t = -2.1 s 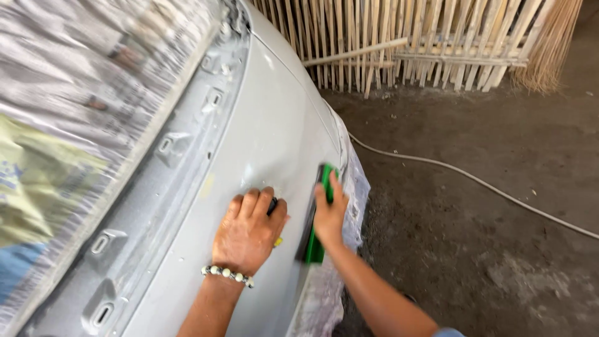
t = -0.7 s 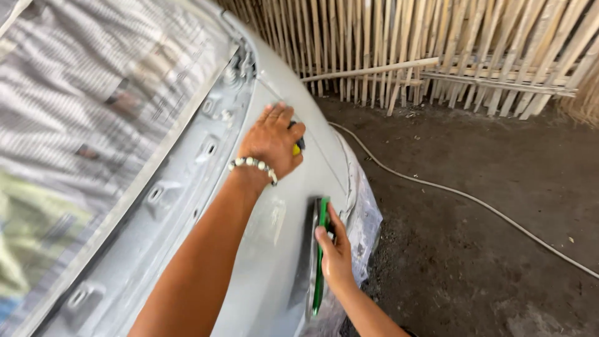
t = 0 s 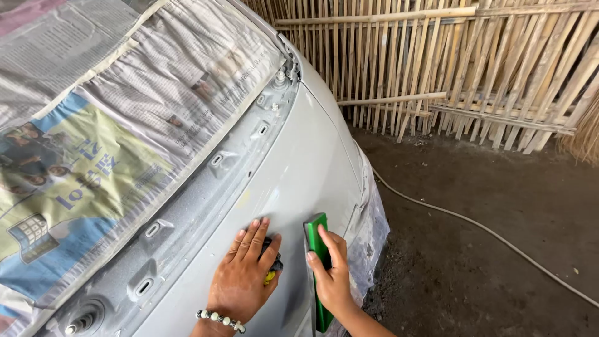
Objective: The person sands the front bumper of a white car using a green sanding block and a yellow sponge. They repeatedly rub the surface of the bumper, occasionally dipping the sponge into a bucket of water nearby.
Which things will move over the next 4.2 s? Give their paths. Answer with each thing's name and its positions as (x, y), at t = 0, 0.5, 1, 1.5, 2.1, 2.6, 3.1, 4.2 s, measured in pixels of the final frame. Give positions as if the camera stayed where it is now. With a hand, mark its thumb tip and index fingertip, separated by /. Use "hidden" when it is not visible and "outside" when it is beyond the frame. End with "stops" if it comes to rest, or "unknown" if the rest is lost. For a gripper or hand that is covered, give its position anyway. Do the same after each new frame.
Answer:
green sanding block with sandpaper: (319, 270) (296, 223) (285, 214) (279, 216) (268, 216) (272, 217) (279, 217) (286, 206)
yellow and gray sponge cloth: (271, 268) (264, 256) (254, 267) (251, 269) (246, 263) (233, 265) (234, 266) (239, 263)
left hand: (280, 273)/(280, 233) (270, 263)/(255, 232) (258, 272)/(242, 244) (256, 271)/(238, 241) (253, 270)/(233, 242) (245, 270)/(225, 246) (245, 267)/(224, 244) (248, 265)/(228, 242)
right hand: (313, 253)/(322, 228) (280, 215)/(288, 184) (265, 203)/(266, 172) (249, 202)/(238, 172) (245, 203)/(243, 170) (247, 216)/(248, 188) (252, 207)/(260, 181) (252, 198)/(258, 175)

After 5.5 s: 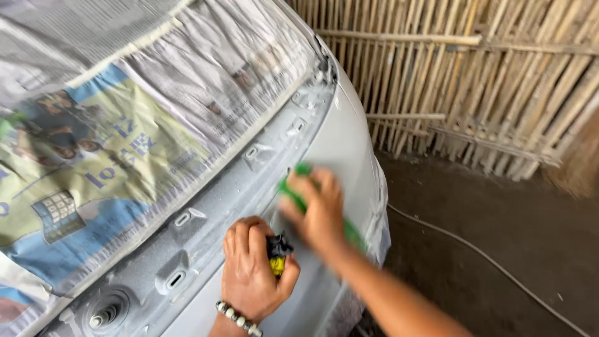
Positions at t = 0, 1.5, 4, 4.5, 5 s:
green sanding block with sandpaper: (323, 213) (424, 197) hidden hidden outside
yellow and gray sponge cloth: (277, 256) (269, 214) hidden hidden outside
left hand: (287, 252)/(268, 230) (269, 209)/(244, 196) unknown
right hand: (286, 198)/(292, 174) (406, 173)/(401, 163) unknown

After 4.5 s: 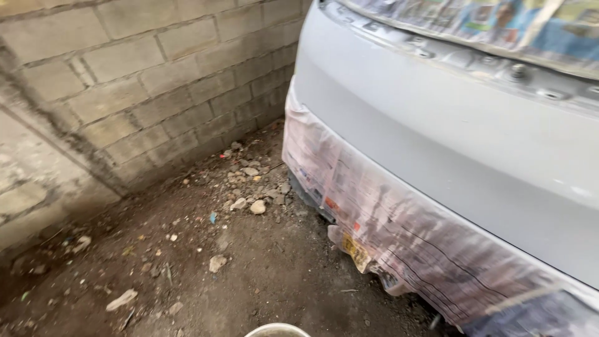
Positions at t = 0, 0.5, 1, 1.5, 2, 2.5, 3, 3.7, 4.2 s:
green sanding block with sandpaper: hidden (357, 280) outside outside outside outside outside outside (404, 235)
yellow and gray sponge cloth: hidden (345, 297) outside outside outside outside outside outside hidden

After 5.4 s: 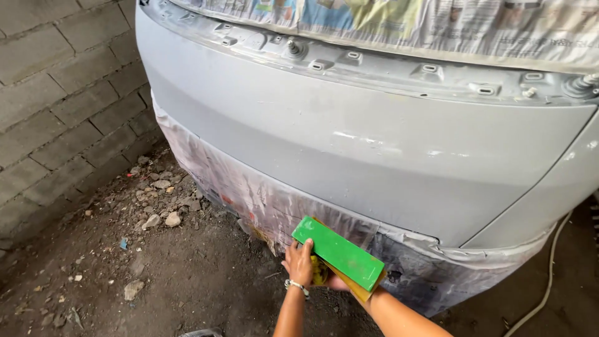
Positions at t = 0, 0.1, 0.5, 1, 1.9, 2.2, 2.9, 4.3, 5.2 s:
green sanding block with sandpaper: (339, 255) (338, 253) (300, 234) (292, 246) (377, 241) (458, 218) (420, 184) (435, 189) (536, 177)
yellow and gray sponge cloth: (318, 271) (317, 268) (281, 234) (316, 228) (404, 211) (501, 136) (476, 128) (466, 124) (532, 64)
left hand: (308, 242)/(309, 244) (308, 237)/(310, 237) (275, 273)/(293, 261) (326, 249)/(348, 258) (386, 232)/(362, 215) (469, 205)/(429, 203) (419, 169)/(389, 173) (446, 178)/(406, 184) (553, 182)/(531, 171)
right hand: (337, 250)/(312, 254) (337, 239)/(310, 245) (300, 212)/(291, 219) (293, 227)/(290, 233) (399, 199)/(394, 192) (489, 169)/(489, 143) (474, 141)/(469, 137) (480, 140)/(479, 125) (526, 58)/(523, 33)

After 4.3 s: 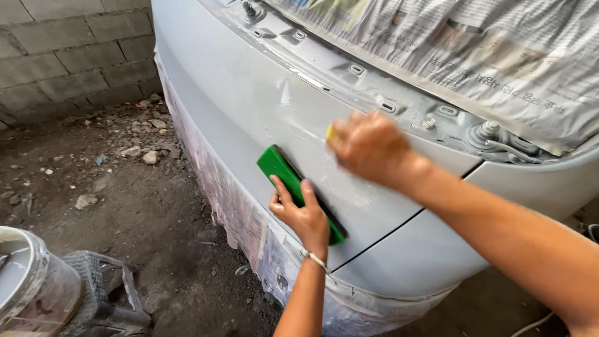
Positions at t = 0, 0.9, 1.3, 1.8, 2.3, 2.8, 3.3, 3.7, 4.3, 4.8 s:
green sanding block with sandpaper: (299, 195) (375, 215) (350, 215) (338, 183) (294, 154) (335, 186) (302, 143) (375, 206) (242, 118) (284, 173)
yellow and gray sponge cloth: (332, 135) (393, 88) (375, 160) (441, 217) (405, 227) (414, 212) (421, 227) (417, 223) (415, 218) (409, 218)
left hand: (312, 188)/(276, 179) (396, 229)/(364, 203) (371, 221)/(336, 199) (366, 201)/(330, 176) (320, 161)/(288, 141) (356, 207)/(329, 182) (325, 159)/(300, 138) (376, 244)/(369, 212) (265, 138)/(241, 121) (306, 203)/(281, 177)
right hand: (342, 157)/(343, 140) (385, 78)/(391, 51) (366, 170)/(372, 158) (410, 217)/(433, 202) (390, 226)/(399, 218) (397, 217)/(397, 202) (409, 228)/(415, 218) (402, 221)/(405, 213) (402, 218)/(403, 210) (397, 218)/(398, 209)

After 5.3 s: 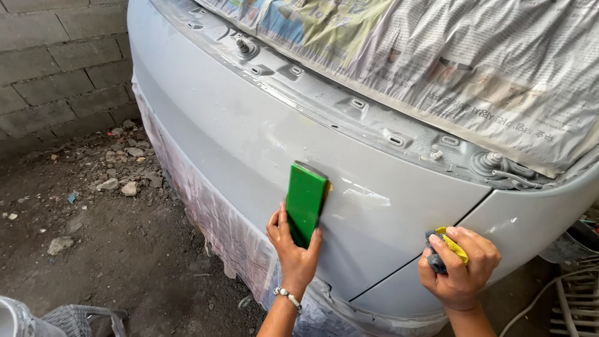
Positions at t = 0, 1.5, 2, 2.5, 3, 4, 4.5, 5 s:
green sanding block with sandpaper: (305, 204) (318, 229) (308, 215) (277, 219) (270, 223) (293, 219) (291, 222) (289, 226)
yellow and gray sponge cloth: (444, 250) (330, 183) (344, 177) (331, 180) (331, 176) (297, 191) stops
left hand: (318, 232)/(280, 203) (333, 231)/(298, 224) (329, 223)/(295, 214) (288, 216)/(264, 216) (286, 226)/(257, 222) (314, 231)/(274, 216) (312, 239)/(275, 222) (315, 242)/(273, 225)
right hand: (427, 248)/(431, 241) (329, 186)/(331, 177) (338, 190)/(345, 178) (325, 190)/(332, 178) (326, 189)/(333, 176) (300, 205)/(282, 201) (299, 205)/(291, 199) (306, 204)/(310, 203)

